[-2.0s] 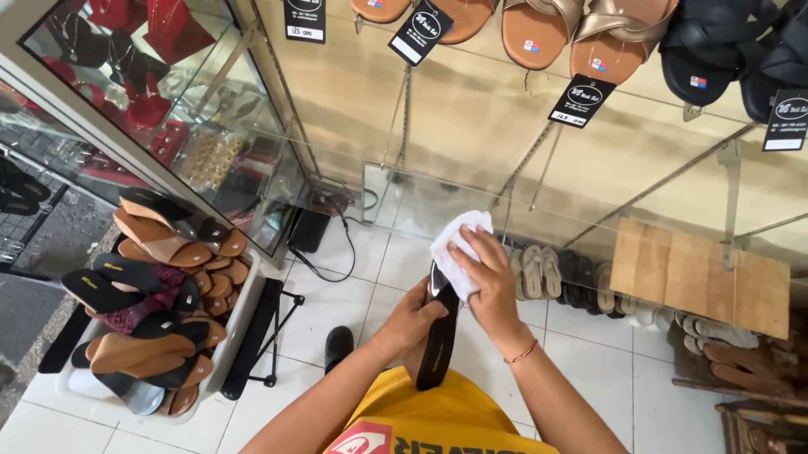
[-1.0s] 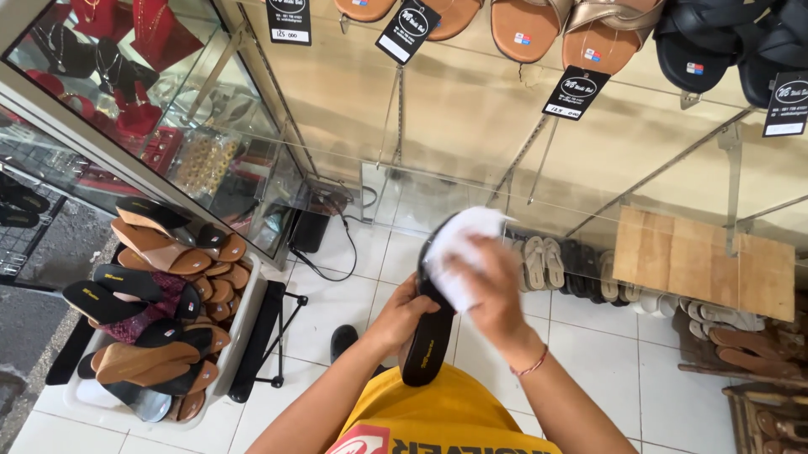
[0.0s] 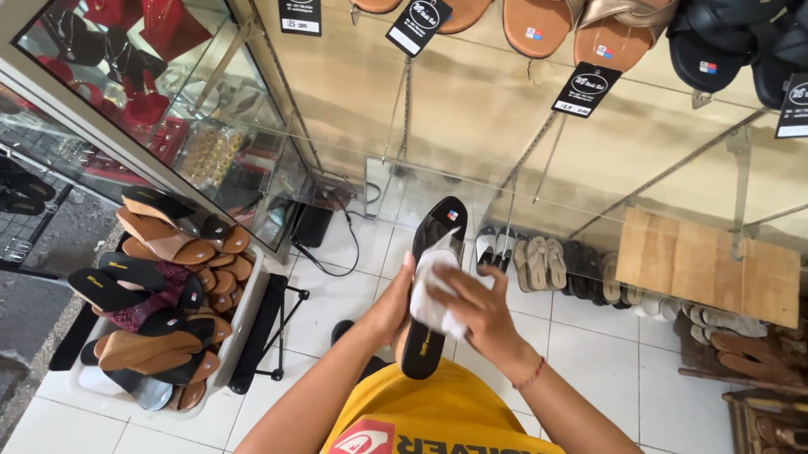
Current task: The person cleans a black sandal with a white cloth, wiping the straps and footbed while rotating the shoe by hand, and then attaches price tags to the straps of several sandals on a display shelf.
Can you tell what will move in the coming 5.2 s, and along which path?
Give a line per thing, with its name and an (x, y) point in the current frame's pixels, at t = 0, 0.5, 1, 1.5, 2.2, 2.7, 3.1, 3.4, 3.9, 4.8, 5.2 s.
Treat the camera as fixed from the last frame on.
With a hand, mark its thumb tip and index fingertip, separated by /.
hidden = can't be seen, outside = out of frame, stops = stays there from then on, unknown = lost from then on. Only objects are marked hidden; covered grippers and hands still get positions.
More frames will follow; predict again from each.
black cork wedge sandal: (429, 285) (409, 248) (385, 241) (390, 244) (376, 239) (385, 244) (366, 226) (395, 228) (447, 285) (439, 262) (443, 255)
white cloth: (436, 288) (422, 297) (459, 314) (454, 318) (452, 311) (477, 295) (428, 351) (443, 333) (453, 272) (464, 257) (508, 309)
left hand: (409, 258)/(446, 268) (380, 234)/(422, 241) (346, 224)/(409, 229) (381, 231)/(417, 224) (363, 227)/(412, 226) (380, 233)/(406, 229) (358, 214)/(399, 210) (395, 221)/(411, 217) (421, 246)/(461, 258) (434, 238)/(431, 220) (440, 232)/(446, 224)
right hand: (443, 307)/(431, 288) (418, 336)/(412, 305) (450, 330)/(450, 305) (457, 335)/(453, 319) (445, 315)/(436, 299) (480, 308)/(481, 279) (437, 339)/(425, 325) (461, 318)/(452, 304) (454, 295)/(441, 275) (475, 292)/(456, 262) (502, 329)/(491, 310)

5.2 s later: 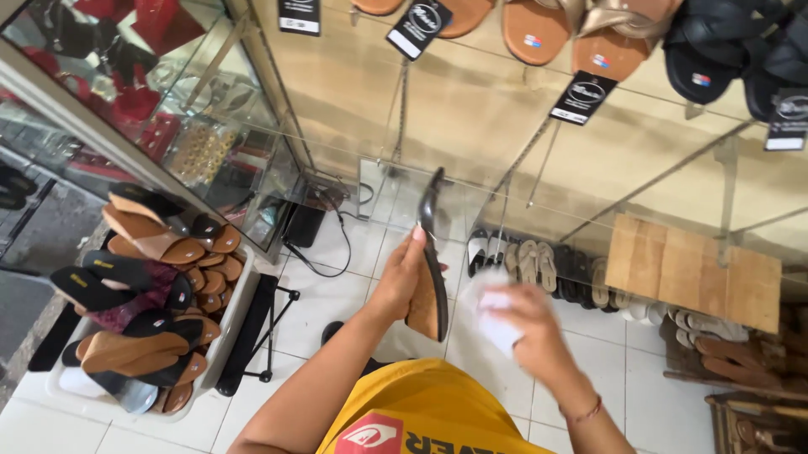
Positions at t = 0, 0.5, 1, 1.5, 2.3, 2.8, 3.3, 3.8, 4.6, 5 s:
black cork wedge sandal: (429, 257) (461, 309) (452, 258) (448, 250) (569, 289) (600, 314) (632, 236) (615, 190) (646, 205) (750, 275)
white cloth: (492, 310) (481, 265) (486, 236) (501, 207) (564, 327) (626, 308) (639, 285) (681, 262) (683, 287) (802, 210)
left hand: (425, 234)/(432, 226) (473, 307)/(477, 270) (457, 268)/(474, 233) (443, 257)/(468, 242) (554, 260)/(585, 283) (603, 265)/(621, 289) (620, 209)/(621, 229) (588, 159)/(636, 183) (657, 201)/(652, 201) (768, 265)/(753, 252)
right hand: (487, 331)/(475, 311) (476, 290)/(467, 271) (481, 254)/(478, 227) (485, 231)/(485, 207) (570, 348)/(575, 324) (619, 324)/(624, 312) (633, 310)/(631, 282) (673, 274)/(679, 257) (704, 284)/(678, 271) (800, 234)/(793, 213)

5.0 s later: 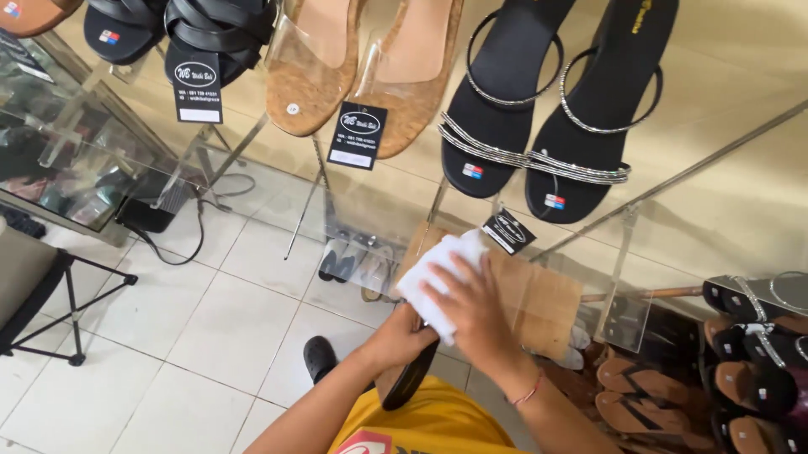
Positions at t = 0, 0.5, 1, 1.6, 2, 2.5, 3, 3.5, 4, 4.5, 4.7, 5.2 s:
black cork wedge sandal: (427, 338) (421, 331) (395, 347) (387, 338) (384, 331) (408, 330) (413, 341) (421, 346) (423, 334) (412, 335) (421, 343) (421, 347)
white cloth: (441, 280) (459, 312) (440, 304) (441, 304) (441, 384) (425, 376) (443, 317) (462, 309) (412, 358) (457, 318) (425, 343) (470, 294)
left hand: (443, 330)/(444, 312) (429, 320)/(434, 313) (397, 309)/(447, 304) (391, 309)/(418, 281) (384, 293)/(415, 272) (388, 322)/(433, 330) (399, 327)/(430, 338) (401, 333)/(431, 348) (401, 329)/(429, 337) (398, 322)/(434, 337) (405, 327)/(433, 340) (398, 341)/(424, 352)
right hand: (439, 305)/(423, 283) (457, 339)/(450, 316) (442, 313)/(440, 281) (438, 323)/(440, 286) (441, 391)/(431, 372) (424, 404)/(422, 383) (437, 345)/(424, 331) (457, 326)/(459, 308) (409, 401)/(394, 385) (450, 338)/(452, 322) (408, 376)/(397, 364) (470, 308)/(464, 283)

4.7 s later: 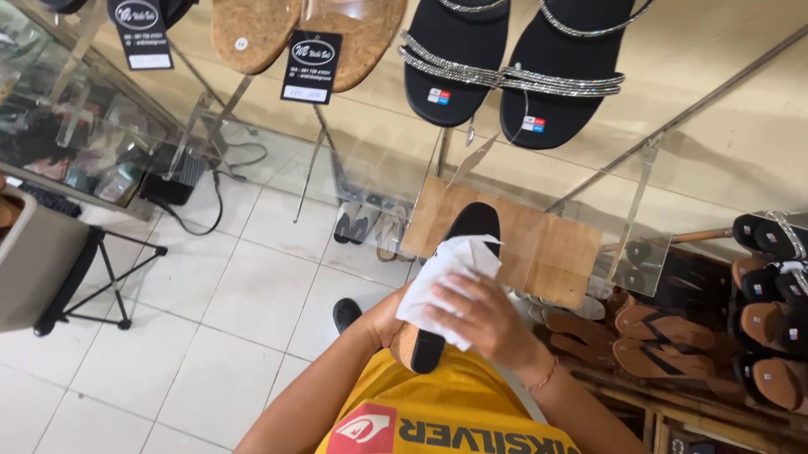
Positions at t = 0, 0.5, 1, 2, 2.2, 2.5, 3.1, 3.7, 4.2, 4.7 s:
black cork wedge sandal: (444, 288) (444, 292) (424, 254) (413, 245) (407, 249) (411, 256) (441, 288) (436, 274) stops
white cloth: (448, 285) (494, 233) (441, 300) (474, 301) (450, 291) (473, 281) (478, 250) (442, 309) (443, 294) (513, 255)
left hand: (427, 273)/(456, 285) (421, 287)/(448, 298) (404, 241)/(442, 244) (384, 234)/(428, 236) (383, 237)/(426, 232) (389, 243)/(432, 244) (435, 275)/(459, 298) (423, 265)/(446, 270) (402, 247)/(452, 257) (439, 270)/(447, 265)
right hand: (433, 318)/(420, 307) (495, 249)/(488, 222) (448, 332)/(433, 310) (468, 314)/(458, 293) (446, 324)/(438, 305) (468, 307)/(460, 287) (471, 266)/(469, 242) (450, 331)/(432, 313) (445, 313)/(430, 311) (501, 276)/(512, 250)

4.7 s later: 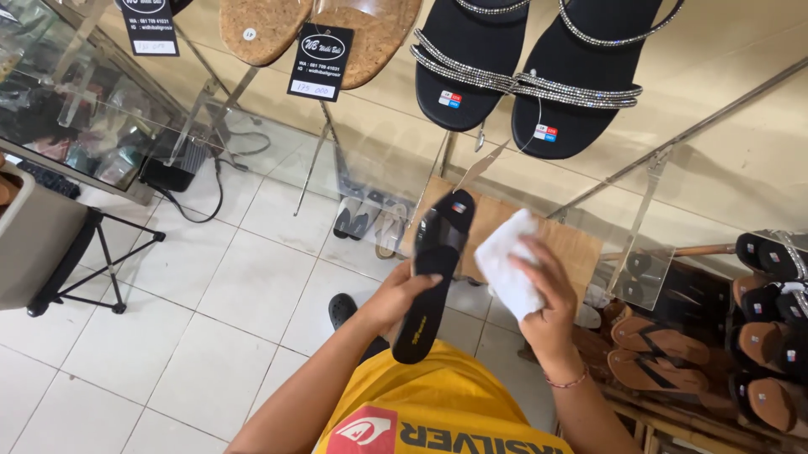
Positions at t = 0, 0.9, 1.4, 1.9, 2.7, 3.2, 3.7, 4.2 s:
black cork wedge sandal: (432, 275) (429, 290) (440, 303) (436, 283) (416, 248) (370, 243) (461, 315) (661, 317)
white cloth: (510, 262) (500, 262) (463, 249) (436, 305) (420, 320) (491, 311) (508, 351) outside
left hand: (435, 274)/(444, 269) (428, 295)/(435, 287) (445, 305)/(453, 300) (418, 258)/(455, 273) (384, 234)/(427, 245) (356, 253)/(375, 235) (458, 320)/(442, 276) (432, 301)/(410, 264)
right hand: (497, 282)/(509, 257) (512, 279)/(495, 254) (460, 274)/(451, 254) (441, 324)/(425, 307) (420, 348)/(407, 327) (491, 303)/(480, 290) (522, 349)/(490, 317) (755, 428)/(740, 402)

